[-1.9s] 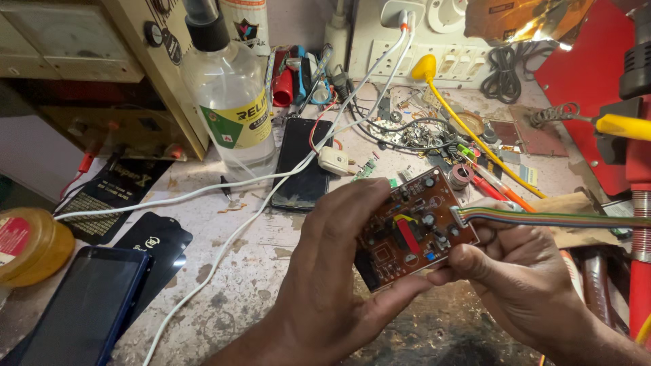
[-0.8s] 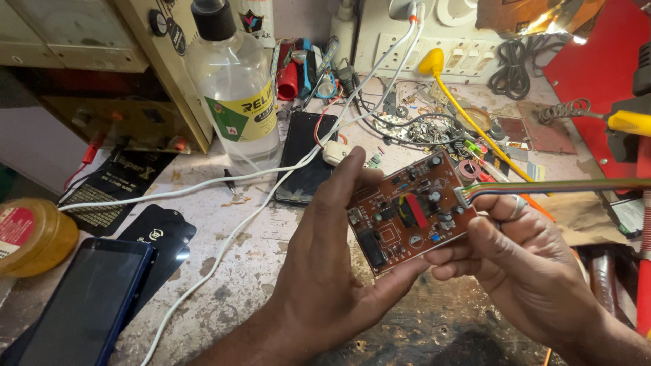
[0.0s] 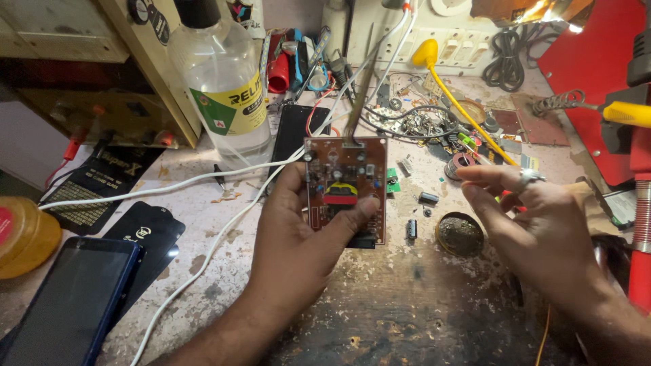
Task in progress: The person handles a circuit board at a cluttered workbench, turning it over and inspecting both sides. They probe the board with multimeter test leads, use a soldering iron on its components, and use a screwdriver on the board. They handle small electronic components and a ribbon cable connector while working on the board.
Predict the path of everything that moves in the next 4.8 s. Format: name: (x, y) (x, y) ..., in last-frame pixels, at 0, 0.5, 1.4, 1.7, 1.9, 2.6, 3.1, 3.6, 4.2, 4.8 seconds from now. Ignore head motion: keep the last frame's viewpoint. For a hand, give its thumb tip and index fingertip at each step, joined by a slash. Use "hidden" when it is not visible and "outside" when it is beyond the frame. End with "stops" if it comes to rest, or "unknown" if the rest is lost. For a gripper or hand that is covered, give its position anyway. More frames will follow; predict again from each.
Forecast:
circuit board with ribbon cable: (346, 191) (376, 204) (333, 211) (349, 204) (358, 207) (362, 214) (362, 219) stops
small black capacitor: (429, 198) (428, 198) (447, 197) (448, 197) (448, 197) (445, 201) stops
left hand: (371, 202)/(345, 161) (378, 236)/(368, 184) (301, 175)/(369, 188) (327, 177)/(391, 186) (332, 181)/(399, 185) (340, 186)/(406, 187) (343, 191)/(408, 193) (341, 191)/(409, 194) (341, 193)/(408, 195) (342, 186)/(410, 195)
right hand: (473, 196)/(464, 178) (435, 205)/(430, 186) (453, 212)/(450, 192) (451, 205)/(450, 191) (457, 210)/(450, 197) (449, 210)/(447, 197) (447, 213)/(447, 197) stops

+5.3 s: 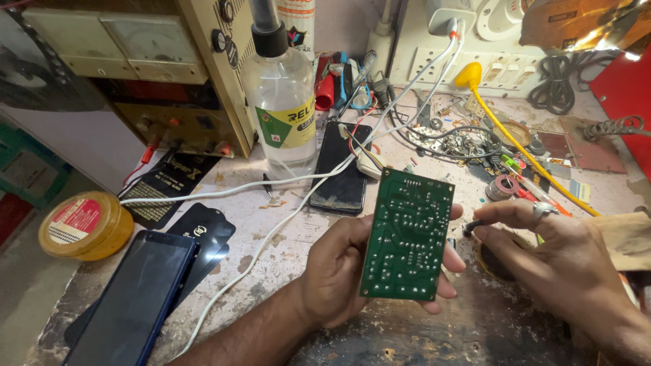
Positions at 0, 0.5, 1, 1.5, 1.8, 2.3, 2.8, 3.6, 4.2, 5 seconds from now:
circuit board with ribbon cable: (407, 235) (417, 248) (452, 268) (446, 261) (460, 274) (461, 259) (461, 263) (451, 271) (452, 273) (453, 248)
left hand: (374, 206)/(449, 213) (369, 209)/(456, 219) (469, 289)/(449, 233) (444, 247)/(435, 214) (447, 259)/(445, 224) (441, 268)/(433, 221) (422, 254)/(426, 214) (430, 264)/(438, 211) (431, 261)/(446, 215) (418, 270)/(420, 267)
right hand: (487, 239)/(484, 224) (484, 230)/(478, 219) (439, 325)/(468, 196) (452, 322)/(473, 201) (440, 344)/(462, 212) (439, 312)/(485, 201) (443, 333)/(576, 197) (446, 339)/(572, 219) (450, 347)/(571, 223) (494, 310)/(506, 305)

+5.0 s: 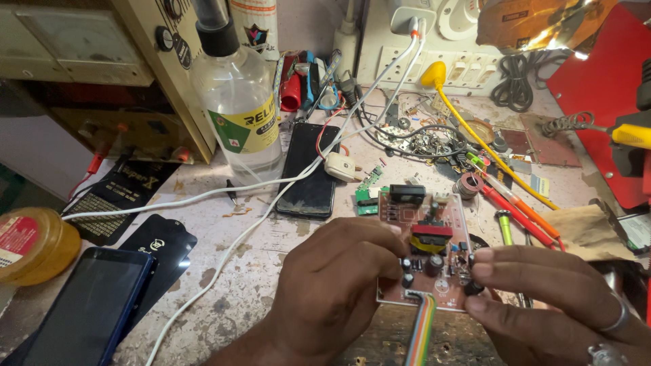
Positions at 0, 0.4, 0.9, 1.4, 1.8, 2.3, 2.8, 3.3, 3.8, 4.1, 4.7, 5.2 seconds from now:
circuit board with ribbon cable: (423, 249) (421, 248) (425, 259) (422, 266) (419, 262) (413, 261) (408, 262) (404, 261) (406, 259) (406, 258) (425, 253) (438, 254)
left hand: (390, 272)/(390, 270) (412, 289)/(432, 256) (421, 321)/(446, 294) (394, 270)/(389, 257) (366, 260)/(374, 249) (367, 261)/(375, 255) (374, 277)/(359, 272) (365, 265)/(352, 267) (360, 263)/(345, 273) (355, 258)/(346, 265) (407, 271)/(389, 251) (408, 283)/(413, 262)
right hand: (465, 308)/(476, 303) (462, 312)/(468, 300) (456, 324)/(471, 329) (468, 344)/(467, 335) (468, 338)/(471, 330) (462, 339)/(474, 320) (456, 344)/(444, 325) (450, 337)/(440, 321) (450, 330)/(431, 310) (457, 346)/(430, 308) (468, 265)/(476, 249) (491, 229)/(470, 224)

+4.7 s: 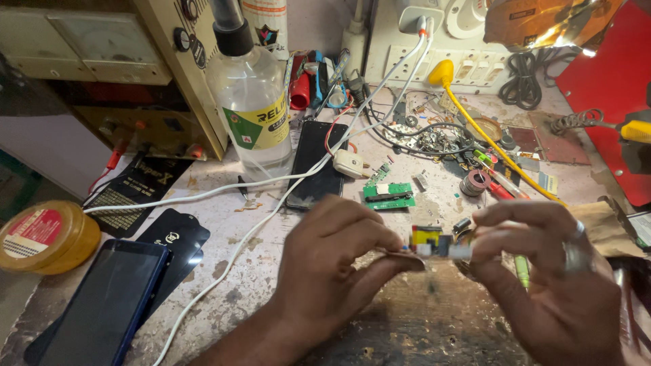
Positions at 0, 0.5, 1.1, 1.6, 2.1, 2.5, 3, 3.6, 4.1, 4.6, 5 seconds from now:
circuit board with ribbon cable: (432, 249) (445, 251) (444, 247) (428, 235) (427, 237) (425, 235) (417, 236) (411, 232) (409, 233) (416, 225) (421, 230)
left hand: (414, 266)/(396, 246) (415, 278)/(419, 258) (401, 253)/(413, 245) (388, 227)/(396, 235) (384, 223)/(394, 235) (383, 218)/(393, 232) (375, 212)/(386, 232) (394, 242)/(394, 223) (391, 233)/(383, 211) (387, 224)/(382, 180) (382, 228)/(384, 166)
right hand: (475, 261)/(483, 245) (499, 227)/(477, 221) (525, 211)/(470, 217) (508, 226)/(473, 217) (506, 227)/(469, 218) (504, 226)/(469, 221) (486, 232)/(459, 219) (470, 240)/(449, 232) (472, 239)/(446, 227) (476, 252)/(473, 237) (474, 246)/(475, 245)

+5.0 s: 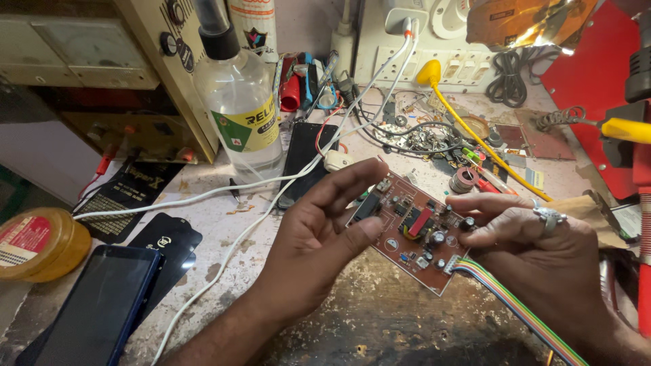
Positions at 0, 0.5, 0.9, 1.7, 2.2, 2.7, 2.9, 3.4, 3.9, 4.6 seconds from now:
circuit board with ribbon cable: (413, 228) (414, 226) (423, 230) (426, 234) (421, 226) (418, 227) (421, 230) (415, 230) (376, 203) (374, 207)
left hand: (374, 226)/(375, 166) (378, 237)/(392, 182) (411, 281)/(397, 169) (409, 292)/(413, 214) (395, 257)/(403, 223) (382, 237)/(395, 214) (389, 258)/(401, 219) (383, 251)/(393, 216) (351, 197)/(358, 197) (351, 195)/(362, 196)
right hand: (465, 243)/(466, 242) (465, 236)/(465, 231) (474, 236)/(482, 233) (473, 232)/(478, 226) (472, 231)/(468, 216) (477, 223)/(469, 212) (482, 222)/(471, 210) (471, 226)/(466, 215) (476, 204)/(466, 190) (439, 237)/(439, 206)

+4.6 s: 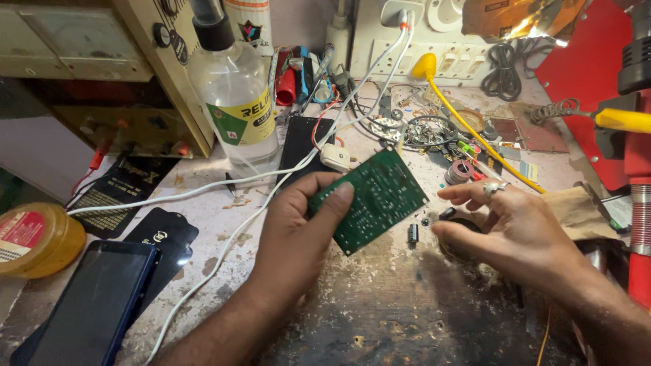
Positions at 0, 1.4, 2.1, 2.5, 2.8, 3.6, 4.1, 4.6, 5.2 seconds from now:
circuit board with ribbon cable: (370, 200) (377, 203) (378, 211) (389, 214) (390, 215) (346, 197) (355, 196) outside hidden
small black capacitor: (413, 234) (465, 190) (461, 200) (459, 206) (458, 210) (415, 224) (415, 211) (415, 204) (412, 204)
left hand: (348, 189)/(359, 190) (350, 200)/(361, 191) (356, 206)/(366, 199) (362, 208)/(373, 201) (362, 210)/(373, 201) (313, 174)/(325, 173) (325, 165)/(331, 183) outside outside
right hand: (434, 230)/(435, 200) (480, 206)/(462, 175) (434, 215)/(438, 193) (451, 209)/(447, 193) (481, 206)/(452, 204) (403, 234)/(402, 206) (424, 213)/(424, 184) (424, 211)/(426, 175) (419, 211)/(421, 180)

